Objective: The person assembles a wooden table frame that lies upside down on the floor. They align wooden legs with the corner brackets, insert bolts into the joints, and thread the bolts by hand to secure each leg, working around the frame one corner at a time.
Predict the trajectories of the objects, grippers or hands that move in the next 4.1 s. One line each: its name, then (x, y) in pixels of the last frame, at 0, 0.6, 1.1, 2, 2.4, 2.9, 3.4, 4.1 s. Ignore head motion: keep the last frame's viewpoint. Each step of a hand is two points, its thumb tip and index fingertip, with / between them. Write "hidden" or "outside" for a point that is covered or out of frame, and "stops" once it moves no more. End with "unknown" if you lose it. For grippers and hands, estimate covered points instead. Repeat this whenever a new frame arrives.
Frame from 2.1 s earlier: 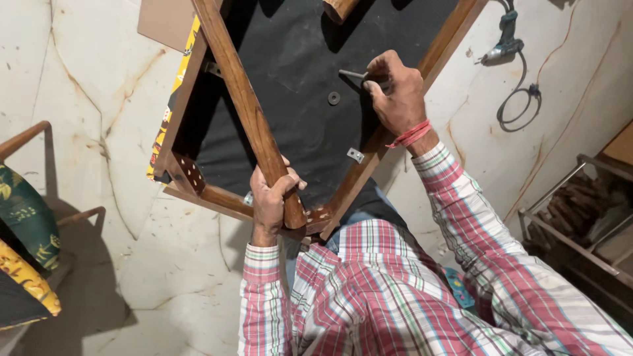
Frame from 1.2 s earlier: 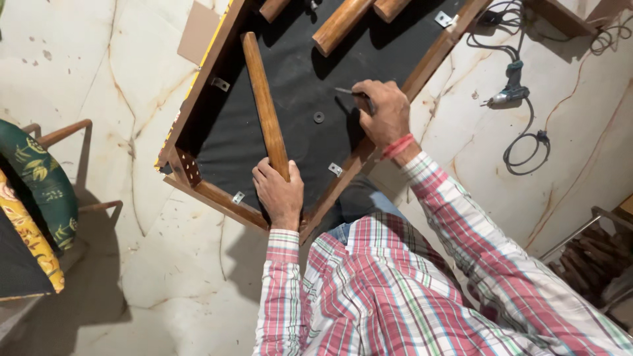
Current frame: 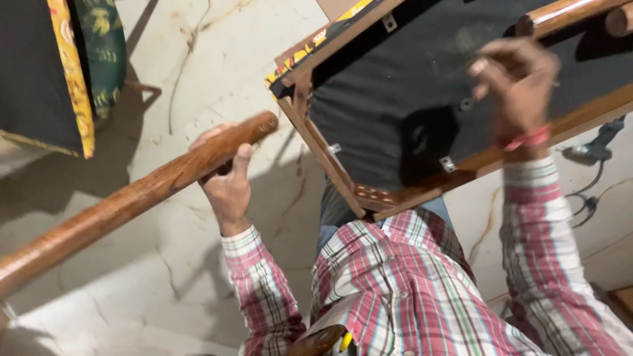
tapered wooden leg: (139, 200) (168, 121) (178, 123) (185, 120) (190, 123) (190, 128) (195, 125) (197, 129)
dark metal bolt: hidden (312, 110) (298, 105) (294, 102) (292, 99) (289, 97) (292, 97) hidden
left hand: (249, 144)/(218, 130) (264, 104)/(245, 78) (265, 105)/(258, 80) (263, 106)/(256, 80) (264, 105)/(255, 79) (262, 103)/(254, 76) (265, 103)/(255, 74) (269, 102)/(256, 70)
right hand: (480, 66)/(486, 56) (322, 117)/(325, 110) (306, 99)/(313, 95) (300, 96)/(298, 116) (301, 94)/(305, 109) (303, 84)/(298, 114) (306, 95)/(302, 110) (303, 90)/(297, 107)

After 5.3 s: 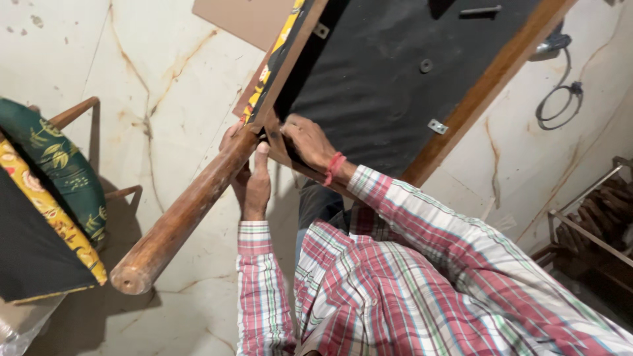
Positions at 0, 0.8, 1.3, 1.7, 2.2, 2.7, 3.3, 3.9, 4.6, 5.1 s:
tapered wooden leg: (191, 208) (179, 209) (182, 211) (185, 210) (194, 207) (180, 211) (185, 210) (188, 204) (221, 177) (235, 146)
dark metal bolt: hidden hidden hidden hidden (328, 108) (303, 127) (293, 128) (289, 124) (290, 121) (290, 108)
left hand: (265, 145)/(238, 125) (265, 141)/(239, 125) (265, 139)/(238, 123) (266, 140)/(235, 125) (270, 139)/(236, 125) (269, 141)/(238, 125) (268, 141)/(240, 128) (265, 138)/(238, 126) (264, 134)/(241, 123) (256, 128)/(227, 117)
right hand: (284, 130)/(285, 134) (282, 125)/(289, 145) (353, 53)/(355, 57) unknown

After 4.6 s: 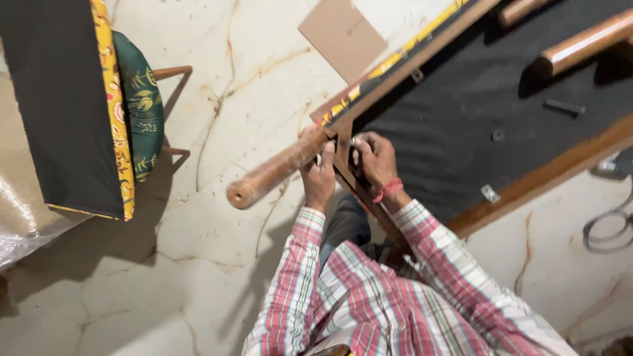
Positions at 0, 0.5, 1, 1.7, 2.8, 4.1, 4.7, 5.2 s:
tapered wooden leg: (282, 166) (304, 145) (308, 142) (307, 141) stops
dark metal bolt: (354, 142) (357, 133) (359, 129) (357, 137) (358, 130) stops
left hand: (332, 145)/(315, 129) (328, 137)/(308, 120) (328, 134)/(309, 119) (328, 135)/(312, 119) (327, 135)/(310, 119) (328, 133)/(310, 117) stops
right hand: (359, 140)/(354, 145) (359, 126)/(361, 132) (361, 124)/(366, 135) (356, 128)/(353, 136) (361, 122)/(364, 130) (362, 120)/(363, 126) (358, 126)/(358, 132) (359, 125)/(357, 133)

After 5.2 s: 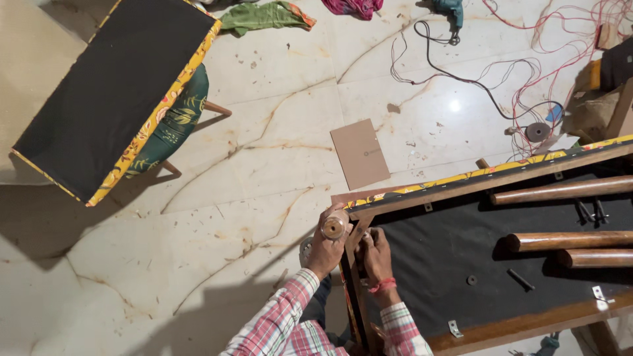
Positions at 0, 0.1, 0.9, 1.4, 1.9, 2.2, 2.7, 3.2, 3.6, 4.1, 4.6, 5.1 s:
tapered wooden leg: (336, 224) (335, 225) (337, 218) (336, 214) (334, 215) (333, 217) (334, 218) (334, 220) (324, 233) (326, 236) (339, 232) (349, 224)
left hand: (350, 226)/(341, 206) (350, 226)/(341, 206) (349, 226)/(339, 206) (346, 224)/(336, 208) (345, 224)/(334, 204) (346, 223)/(335, 204) (347, 223)/(337, 204) (344, 227)/(335, 209) (345, 235)/(335, 216) (352, 234)/(338, 209) (348, 242)/(339, 209) (346, 232)/(338, 206)
right hand: (367, 232)/(362, 238) (368, 229)/(363, 237) (367, 233)/(362, 238) (365, 227)/(363, 232) (365, 225)/(361, 230) (363, 232)/(360, 236) (366, 230)/(364, 234) (366, 225)/(362, 230) (363, 239)/(363, 238) (383, 235)/(372, 248) (372, 233)/(359, 234) (371, 230)/(361, 235)

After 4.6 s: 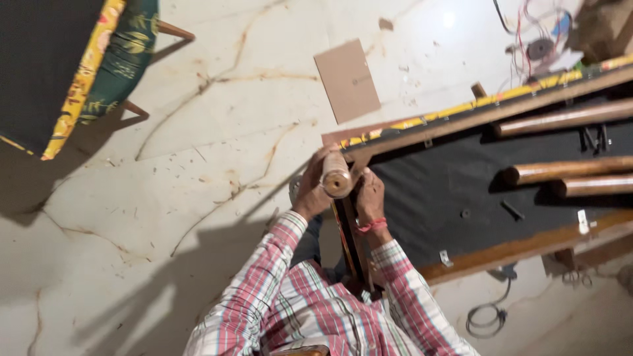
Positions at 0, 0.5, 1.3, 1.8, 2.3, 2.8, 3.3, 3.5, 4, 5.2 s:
left hand: (345, 182)/(334, 148) (342, 173)/(333, 145) (343, 171)/(334, 147) (341, 172)/(332, 146) (342, 171)/(334, 146) (344, 169)/(332, 144) (344, 168)/(334, 143) (343, 168)/(332, 144) (341, 168)/(330, 143) (412, 242)/(413, 225)
right hand: (368, 169)/(354, 171) (367, 167)/(356, 172) (363, 171)/(363, 169) (363, 164)/(354, 170) (365, 167)/(358, 175) (365, 170)/(362, 170) (358, 171)/(355, 169) (363, 168)/(354, 172) (366, 167)/(358, 173) (508, 219)/(520, 211)

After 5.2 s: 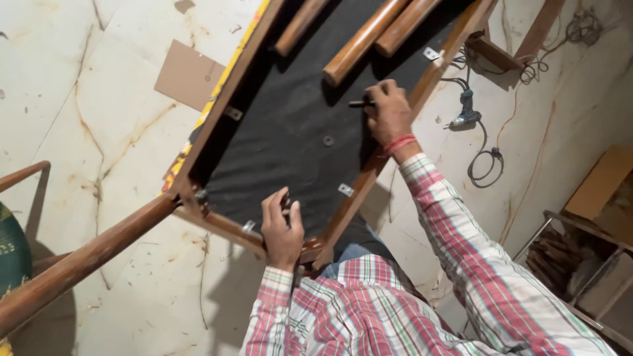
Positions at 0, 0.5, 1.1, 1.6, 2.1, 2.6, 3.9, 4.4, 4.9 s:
dark metal bolt: (364, 103) (364, 89) (436, 146) (481, 147) (599, 81) outside hidden hidden hidden
left hand: (295, 204)/(286, 190) (326, 149)/(325, 134) (319, 135)/(319, 134) (294, 132)/(285, 136) (531, 56)/(524, 44) outside outside outside outside
right hand: (369, 108)/(371, 94) (362, 94)/(363, 87) (431, 154)/(433, 148) (472, 150)/(472, 147) (590, 89)/(585, 89) outside outside outside outside

